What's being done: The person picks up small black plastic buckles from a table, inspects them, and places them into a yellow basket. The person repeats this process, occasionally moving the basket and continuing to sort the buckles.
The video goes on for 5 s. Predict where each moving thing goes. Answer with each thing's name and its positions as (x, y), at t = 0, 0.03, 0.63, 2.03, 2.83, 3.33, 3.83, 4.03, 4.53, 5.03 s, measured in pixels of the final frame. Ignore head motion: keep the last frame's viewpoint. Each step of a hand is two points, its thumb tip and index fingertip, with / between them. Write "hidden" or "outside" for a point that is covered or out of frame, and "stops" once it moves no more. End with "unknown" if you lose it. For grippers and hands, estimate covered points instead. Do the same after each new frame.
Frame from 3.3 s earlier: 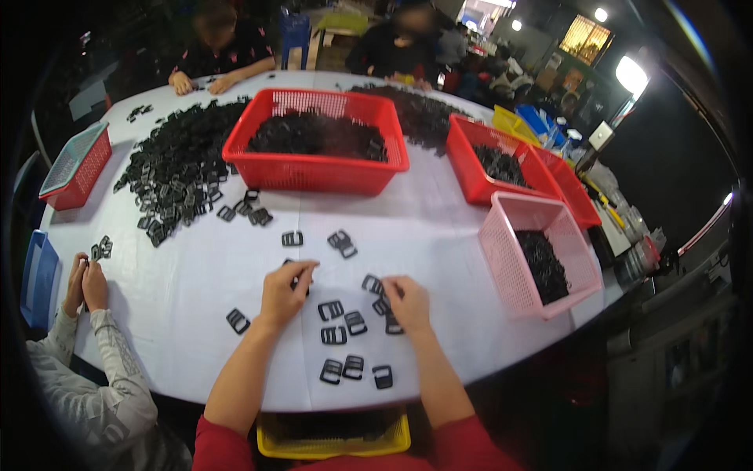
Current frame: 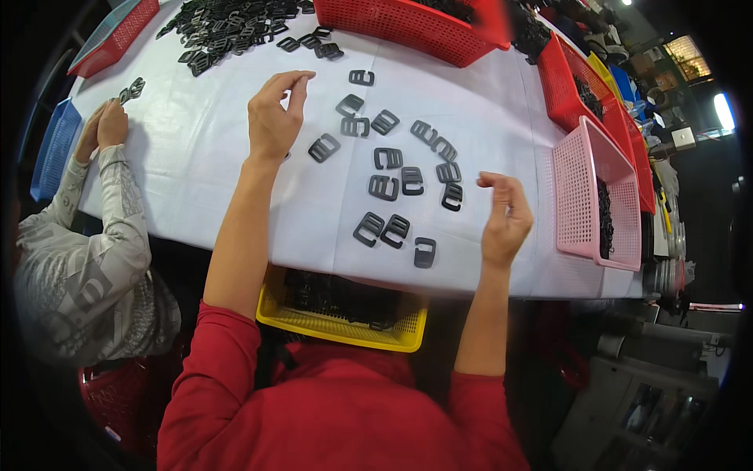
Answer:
black plastic buckle: (361, 78) (361, 78) (361, 78) (361, 78) (393, 105) (394, 109) (388, 139) (385, 134) hidden hidden
black plastic buckle: (388, 158) (388, 158) (388, 158) (388, 158) (388, 158) (388, 158) (388, 158) (354, 151) hidden hidden
black plastic buckle: (355, 126) (355, 126) (355, 126) (354, 133) (354, 112) (340, 130) (340, 130) (343, 123) hidden hidden
black plastic buckle: (385, 121) (385, 121) (385, 121) (385, 121) (385, 121) (385, 128) (390, 157) (387, 153) hidden hidden
black plastic buckle: (448, 173) (448, 173) (448, 173) (396, 207) (400, 204) (400, 204) (400, 204) (399, 203) hidden hidden
black plastic buckle: (444, 148) (444, 148) (444, 148) (444, 148) (444, 148) (444, 148) (444, 148) (392, 177) hidden hidden
left hand: (307, 85)/(315, 77) (306, 84)/(314, 76) (310, 83)/(317, 76) (345, 130)/(351, 121) (339, 110)/(340, 107) (290, 90)/(291, 88) (300, 107)/(304, 96) (344, 137)/(346, 114) (351, 261)/(362, 240) (324, 51)/(322, 41)
right hand: (482, 181)/(478, 176) (471, 190)/(469, 183) (356, 237)/(373, 189) (398, 186)/(399, 159) (384, 116)/(381, 100) (387, 131)/(384, 110) (425, 170)/(430, 142) (389, 159)/(391, 129) (364, 283)/(360, 258) (381, 249)/(381, 241)

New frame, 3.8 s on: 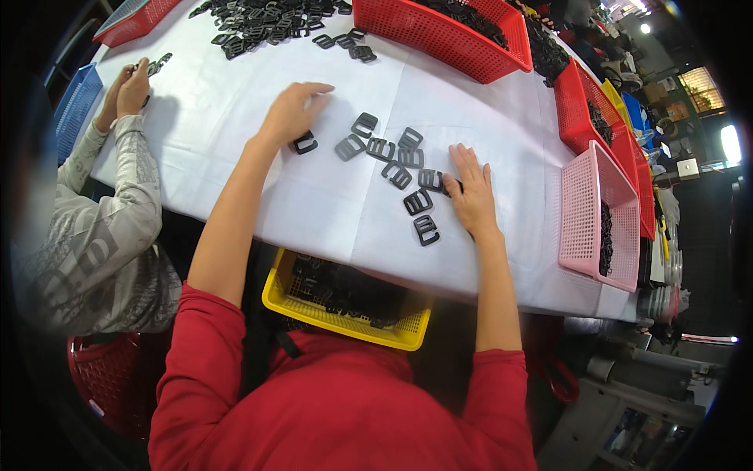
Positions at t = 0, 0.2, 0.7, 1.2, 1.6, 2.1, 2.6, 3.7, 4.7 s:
black plastic buckle: (431, 180) (413, 175) hidden hidden hidden hidden hidden hidden hidden
left hand: (328, 98)/(332, 88) (368, 132)/(371, 110) (365, 253)/(378, 233) (354, 47)/(354, 38) (324, 60)/(328, 50) (256, 27)/(257, 20) (340, 85)/(346, 69) (362, 119)/(361, 98) (384, 139)/(389, 128)
right hand: (443, 173)/(449, 146) (409, 158)/(413, 130) (376, 276)/(373, 251) (394, 245)/(395, 237) (399, 250)/(400, 243) (403, 254)/(402, 245) (399, 245)/(398, 238) (379, 191)/(387, 165) (383, 202)/(380, 191)

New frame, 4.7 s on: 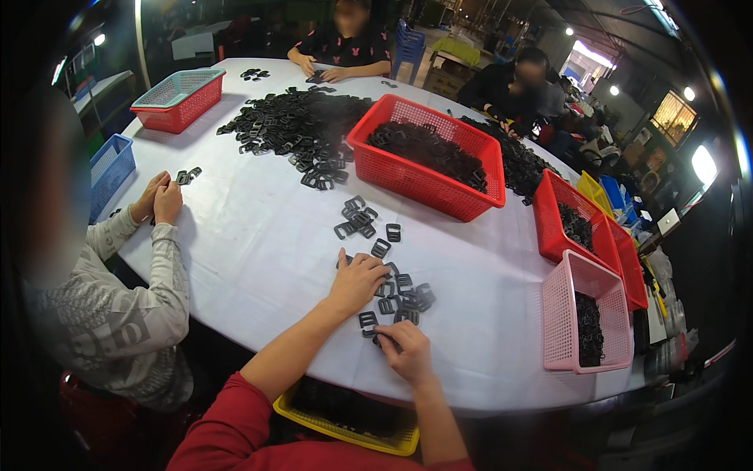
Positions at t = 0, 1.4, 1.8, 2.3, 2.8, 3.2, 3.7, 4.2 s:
left hand: (381, 282)/(385, 272) (338, 287)/(339, 286) (339, 277)/(338, 276) (343, 259)/(346, 257) (377, 292)/(386, 280) (378, 287)/(391, 275) (388, 286)/(398, 272) (375, 245)/(378, 236)
right hand: (380, 337)/(378, 329) (411, 328)/(407, 320) (406, 326)/(404, 318) (405, 333)/(411, 314) (445, 306)/(445, 291) (434, 311)/(430, 298) (407, 289)/(416, 273) (416, 329)/(419, 316)

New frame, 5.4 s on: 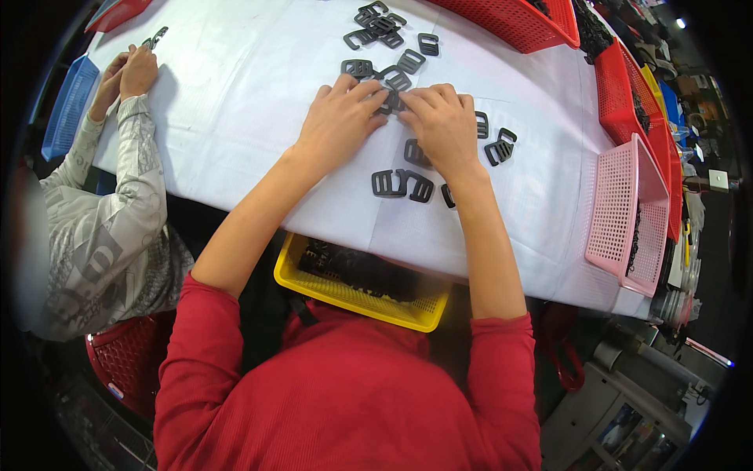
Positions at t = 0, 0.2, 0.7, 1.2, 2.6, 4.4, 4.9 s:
black plastic buckle: (418, 186) (418, 186) (414, 208) (410, 207) (416, 225) (422, 280) (442, 246)
black plastic buckle: hidden hidden (374, 112) (378, 115) (377, 139) stops
black plastic buckle: (416, 152) (416, 152) (416, 152) (406, 157) (399, 169) stops
black plastic buckle: hidden hidden (449, 153) (446, 150) hidden (412, 209) (412, 209)
black plastic buckle: (394, 101) (414, 112) stops
left hand: (380, 116)/(383, 98) (384, 112)/(385, 94) (302, 111)/(309, 94) (364, 154)/(384, 120) (398, 201)/(418, 203) (418, 269)/(419, 277) (403, 227)/(406, 218)
right hand: (405, 112)/(405, 96) (418, 115)/(418, 101) (416, 218)/(426, 195) (400, 204)/(413, 162) (495, 249)/(507, 220) (445, 283)/(441, 264) (464, 250)/(464, 245)

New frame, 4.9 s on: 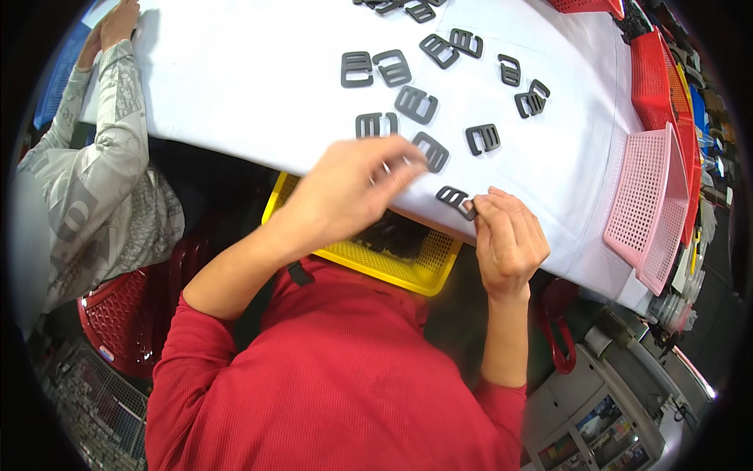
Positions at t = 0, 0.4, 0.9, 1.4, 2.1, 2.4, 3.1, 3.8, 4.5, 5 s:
black plastic buckle: (456, 201) (459, 176) (448, 190) hidden hidden hidden hidden hidden hidden hidden
black plastic buckle: (509, 69) (509, 69) (509, 69) (509, 71) (457, 85) (457, 85) hidden hidden hidden hidden
black plastic buckle: (538, 92) (538, 92) (538, 92) (538, 92) (538, 92) (463, 117) (490, 139) stops
black plastic buckle: (528, 105) (528, 105) (528, 105) (504, 124) (464, 156) (454, 165) stops
black plastic buckle: (419, 11) (419, 11) (419, 11) (419, 11) (419, 11) (419, 11) (441, 51) (460, 94) (493, 107) (489, 104)
black plastic buckle: outside outside outside outside outside outside (401, 28) (430, 63) (416, 58) (416, 58)
left hand: (413, 173)/(418, 164) (333, 62)/(347, 37) (428, 183)/(463, 154) (428, 237)/(443, 229) (334, 52)/(354, 43) (366, 66)/(387, 48) (467, 70)/(489, 45) (422, 74)/(444, 56) (467, 111)/(476, 101) (477, 112)/(488, 96)
right hand: (481, 209)/(483, 203) (501, 196)/(506, 176) (510, 164)/(517, 138) (507, 81)/(525, 61) (451, 173)/(478, 135) (456, 130)/(476, 106) (498, 112)/(501, 100) (458, 110)/(471, 88) (520, 118)/(522, 110) (528, 119)/(529, 109)

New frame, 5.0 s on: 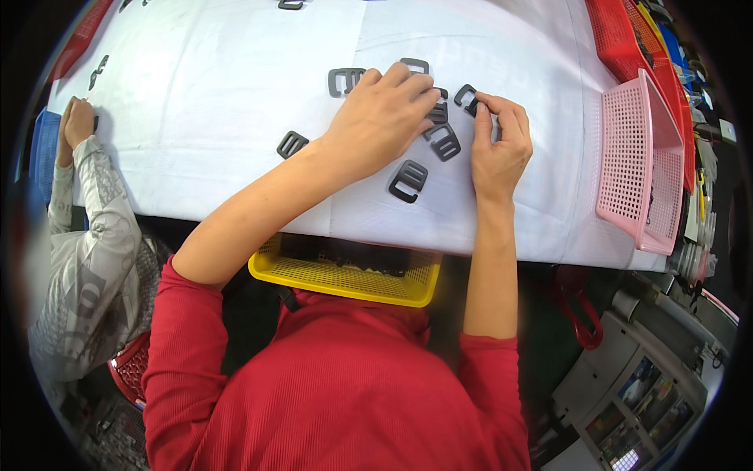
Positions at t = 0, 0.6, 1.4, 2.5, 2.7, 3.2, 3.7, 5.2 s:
black plastic buckle: outside outside outside outside (445, 146) (424, 136) stops
black plastic buckle: hidden hidden hidden (435, 85) (435, 85) (435, 85) (435, 85) (411, 70)
black plastic buckle: hidden hidden hidden (430, 101) (430, 101) (430, 101) (430, 101) (370, 136)
black plastic buckle: hidden hidden hidden (396, 103) (393, 102) (348, 77) stops
black plastic buckle: hidden hidden hidden hidden (374, 83) (307, 95) (324, 101) (335, 112)
black plastic buckle: hidden hidden hidden hidden (341, 97) (294, 108) hidden (305, 113)
left hand: (424, 117)/(432, 98) (320, 59)/(310, 68) (332, 260)/(355, 173) (399, 91)/(434, 63) (348, 73)/(368, 49) (302, 95)/(304, 68) (322, 109)/(330, 86) (274, 123)/(283, 98)
right hand: (482, 109)/(480, 98) (457, 109)/(459, 85) (331, 257)/(319, 225) (408, 200)/(401, 194) (430, 173)/(429, 160) (416, 145)/(422, 127) (398, 134)/(406, 107) (374, 124)/(393, 63)

